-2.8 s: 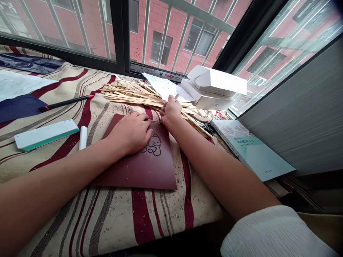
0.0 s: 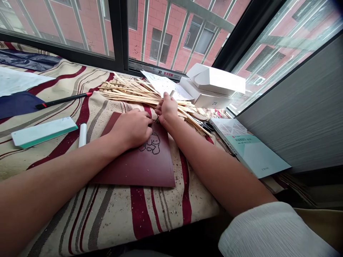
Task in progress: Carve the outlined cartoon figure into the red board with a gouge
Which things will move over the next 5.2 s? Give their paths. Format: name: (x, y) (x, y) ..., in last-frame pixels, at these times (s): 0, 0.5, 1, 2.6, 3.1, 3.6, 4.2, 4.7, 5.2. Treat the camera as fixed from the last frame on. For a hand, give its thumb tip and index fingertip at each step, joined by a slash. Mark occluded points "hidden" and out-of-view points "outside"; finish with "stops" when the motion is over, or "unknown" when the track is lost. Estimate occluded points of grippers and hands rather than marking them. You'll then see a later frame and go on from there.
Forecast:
wooden-handled gouge: (166, 105) (171, 96) (156, 100) (160, 100) (159, 100) (167, 103) (171, 100) (164, 98) (163, 99)
left hand: (148, 126)/(149, 126) (152, 124)/(151, 118) (150, 128)/(149, 123) (155, 131)/(153, 124) (151, 130)/(151, 125) (151, 130)/(151, 126) (156, 128)/(154, 119) (155, 129)/(157, 120) (153, 129)/(155, 125)
right hand: (164, 89)/(166, 97) (169, 74)/(172, 90) (141, 83)/(155, 99) (151, 79)/(155, 93) (150, 77)/(156, 93) (160, 88)/(162, 97) (169, 74)/(171, 95) (159, 75)/(163, 89) (154, 76)/(157, 89)

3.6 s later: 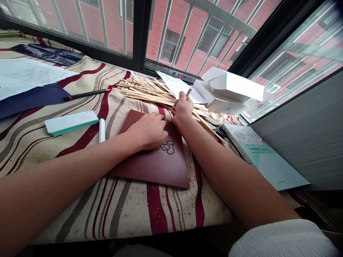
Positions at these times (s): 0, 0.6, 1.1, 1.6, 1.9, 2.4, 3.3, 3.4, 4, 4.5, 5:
wooden-handled gouge: (182, 104) (187, 101) (181, 99) (180, 100) (174, 100) (173, 100) (168, 102) (168, 103) (170, 100) (174, 100) (172, 101)
left hand: (165, 129)/(164, 126) (170, 128)/(167, 119) (168, 129)/(170, 120) (167, 128)/(168, 125) (166, 127)/(162, 121) (166, 130)/(163, 120) (168, 131)/(165, 121) (167, 131)/(165, 120) (168, 131)/(165, 121) (167, 131)/(163, 119) (167, 131)/(163, 118)
right hand: (176, 89)/(178, 98) (189, 75)/(187, 96) (179, 76)/(182, 90) (175, 76)/(176, 90) (169, 76)/(172, 92) (165, 77)/(171, 94) unknown

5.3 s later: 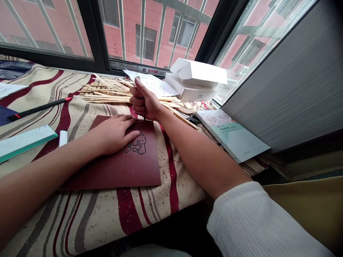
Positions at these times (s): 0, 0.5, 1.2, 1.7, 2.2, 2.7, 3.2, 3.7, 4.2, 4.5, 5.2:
wooden-handled gouge: (141, 99) (151, 92) (146, 105) (148, 105) (148, 106) (143, 106) (143, 106) (151, 111) (135, 107) (131, 108) (146, 103)
left hand: (139, 131)/(136, 118) (138, 129)/(133, 119) (140, 138)/(140, 124) (139, 138)/(142, 125) (142, 140)/(141, 124) (143, 140)/(142, 124) (145, 139)/(141, 122) (145, 140)/(142, 122) (143, 109)/(142, 112) (139, 111)/(134, 107) (149, 105)/(150, 100)
right hand: (134, 70)/(141, 96) (148, 58)/(152, 86) (131, 82)/(135, 95) (136, 85)/(144, 97) (137, 84)/(145, 97) (128, 89)/(142, 102) (129, 87)/(140, 102) (144, 93)/(149, 102) (123, 86)/(122, 98) (131, 174)/(138, 160) (130, 206)/(107, 180)

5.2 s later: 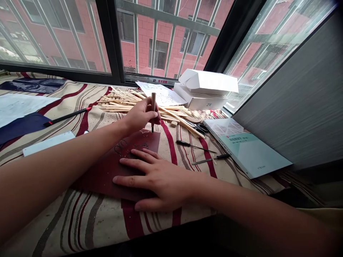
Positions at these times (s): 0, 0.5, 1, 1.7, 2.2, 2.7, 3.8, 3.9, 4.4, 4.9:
red board with cartoon outline: (123, 164) (122, 161) (122, 161) (121, 162) (123, 163) (123, 163) (123, 163) (123, 163) (133, 159) (134, 160)
wooden-handled gouge: (153, 112) (143, 109) (145, 110) (145, 108) (143, 108) (146, 109) (143, 108) (144, 108) (138, 106) (133, 105)
left hand: (157, 114)/(157, 110) (148, 113)/(146, 104) (147, 94)/(147, 100) (150, 80)/(143, 104) (147, 83)/(143, 102) (155, 87)/(147, 107) (144, 80)/(141, 104) (145, 80)/(142, 104) (135, 76)/(135, 103) (127, 75)/(132, 102)
right hand: (133, 210)/(114, 182) (107, 207)/(90, 187) (108, 194)/(85, 187) (127, 193)/(98, 194) (131, 192)/(103, 196) (132, 193)/(102, 197) (131, 193)/(102, 197) (131, 192)/(102, 197) (151, 173)/(138, 181) (138, 148)/(135, 133)

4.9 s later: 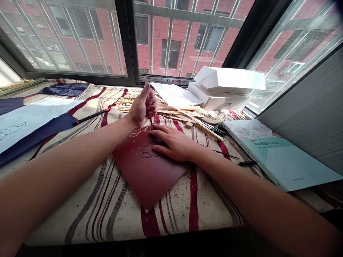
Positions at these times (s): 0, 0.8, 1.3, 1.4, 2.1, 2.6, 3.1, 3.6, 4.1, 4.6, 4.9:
red board with cartoon outline: (149, 160) (147, 175) stops
wooden-handled gouge: (149, 106) (128, 112) (116, 120) (117, 120) (117, 123) (113, 126) (114, 136) (125, 138) (136, 147) (118, 141) (137, 141)
left hand: (144, 76)/(149, 103) (120, 80)/(127, 112) (107, 85)/(114, 123) (109, 84)/(115, 124) (110, 91)/(114, 121) (106, 88)/(111, 128) (124, 104)/(117, 144) (133, 111)/(121, 145) (149, 122)/(128, 153) (132, 115)/(123, 145) (156, 150)/(134, 155)
right hand: (153, 148)/(149, 133) (142, 164)/(136, 143) (148, 164)/(137, 149) (148, 162)/(138, 149) (144, 163)/(138, 146) (148, 153)/(142, 142) (148, 157)/(142, 143) (149, 157)/(142, 143) (149, 157)/(141, 145) (149, 154)/(142, 145) (134, 136)/(121, 132)

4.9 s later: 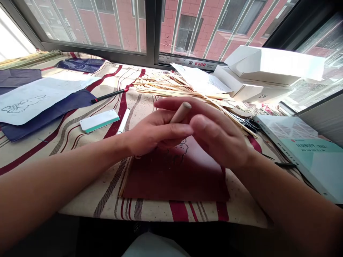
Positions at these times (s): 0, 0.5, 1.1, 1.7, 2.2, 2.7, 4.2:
wooden-handled gouge: (176, 123) (201, 117) (176, 119) (171, 121) (170, 122) (164, 121) (176, 101)
thin black-handled needle tool: (265, 152) (265, 152) (265, 152) (265, 152) (265, 152) (265, 152) (235, 135)
left hand: (204, 136)/(170, 139) (126, 157)/(164, 135) (150, 168)/(178, 143) (150, 166)/(173, 144) (148, 163)/(172, 144) (146, 160)/(165, 143) (176, 120)/(167, 132)
right hand: (183, 114)/(160, 109) (221, 85)/(187, 109) (166, 72)/(171, 109) (158, 83)/(168, 117) (158, 87)/(168, 115) (140, 95)/(159, 120) (227, 137)/(225, 136)

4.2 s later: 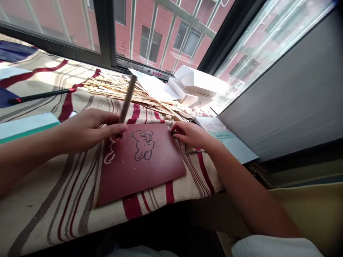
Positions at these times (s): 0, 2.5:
left hand: (127, 124)/(121, 136) (136, 142)/(130, 141)
right hand: (176, 135)/(175, 135) (99, 88)/(110, 112)

